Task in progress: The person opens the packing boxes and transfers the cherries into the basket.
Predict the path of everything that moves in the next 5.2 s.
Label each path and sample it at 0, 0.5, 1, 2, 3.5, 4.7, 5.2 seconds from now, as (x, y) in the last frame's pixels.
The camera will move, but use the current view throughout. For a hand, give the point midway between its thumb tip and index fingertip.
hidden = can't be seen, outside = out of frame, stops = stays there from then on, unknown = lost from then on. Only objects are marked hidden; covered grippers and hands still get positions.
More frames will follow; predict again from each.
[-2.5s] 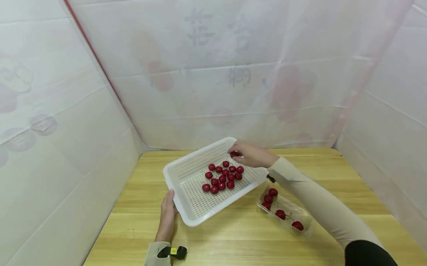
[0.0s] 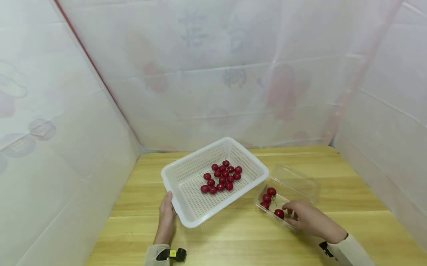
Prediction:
red cherry: (279, 214) (278, 213) (280, 211) (278, 177) (220, 198) stops
right hand: (287, 221) (283, 219) (282, 215) (278, 178) (221, 200) (293, 223) (291, 226)

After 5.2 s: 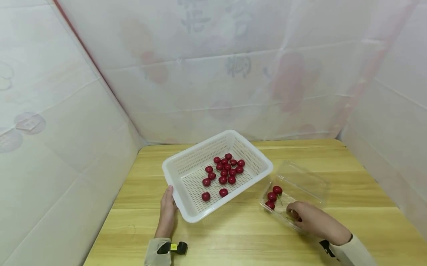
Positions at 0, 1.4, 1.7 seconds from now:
red cherry: (298, 218) (287, 176) (262, 163)
right hand: (294, 223) (283, 182) (257, 169)

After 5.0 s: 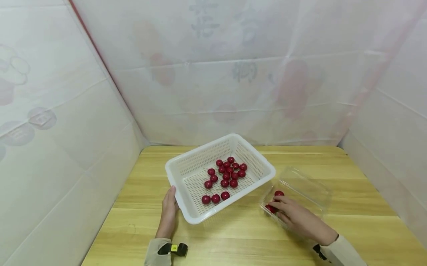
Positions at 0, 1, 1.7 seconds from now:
red cherry: (274, 202) (297, 195) hidden
right hand: (277, 212) (295, 199) unknown

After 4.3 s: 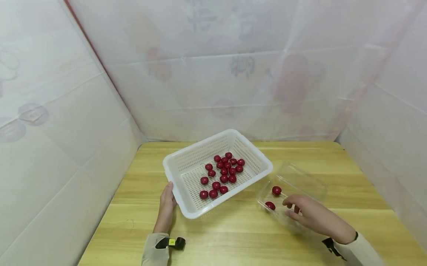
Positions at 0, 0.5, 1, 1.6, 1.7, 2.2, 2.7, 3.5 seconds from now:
red cherry: (270, 205) (270, 205) (281, 214) (296, 210) (300, 208) (310, 181) (275, 158) (233, 169)
right hand: (287, 213) (278, 211) (279, 220) (290, 214) (291, 212) (302, 181) (274, 159) (239, 174)

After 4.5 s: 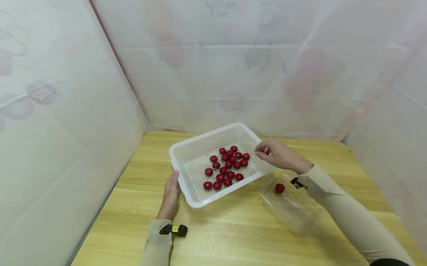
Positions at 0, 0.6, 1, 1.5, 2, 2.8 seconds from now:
red cherry: (280, 188) (280, 188) (279, 190) (283, 196) (291, 192) (260, 151)
right hand: (258, 157) (286, 195) (284, 200) (284, 206) (288, 198) (260, 155)

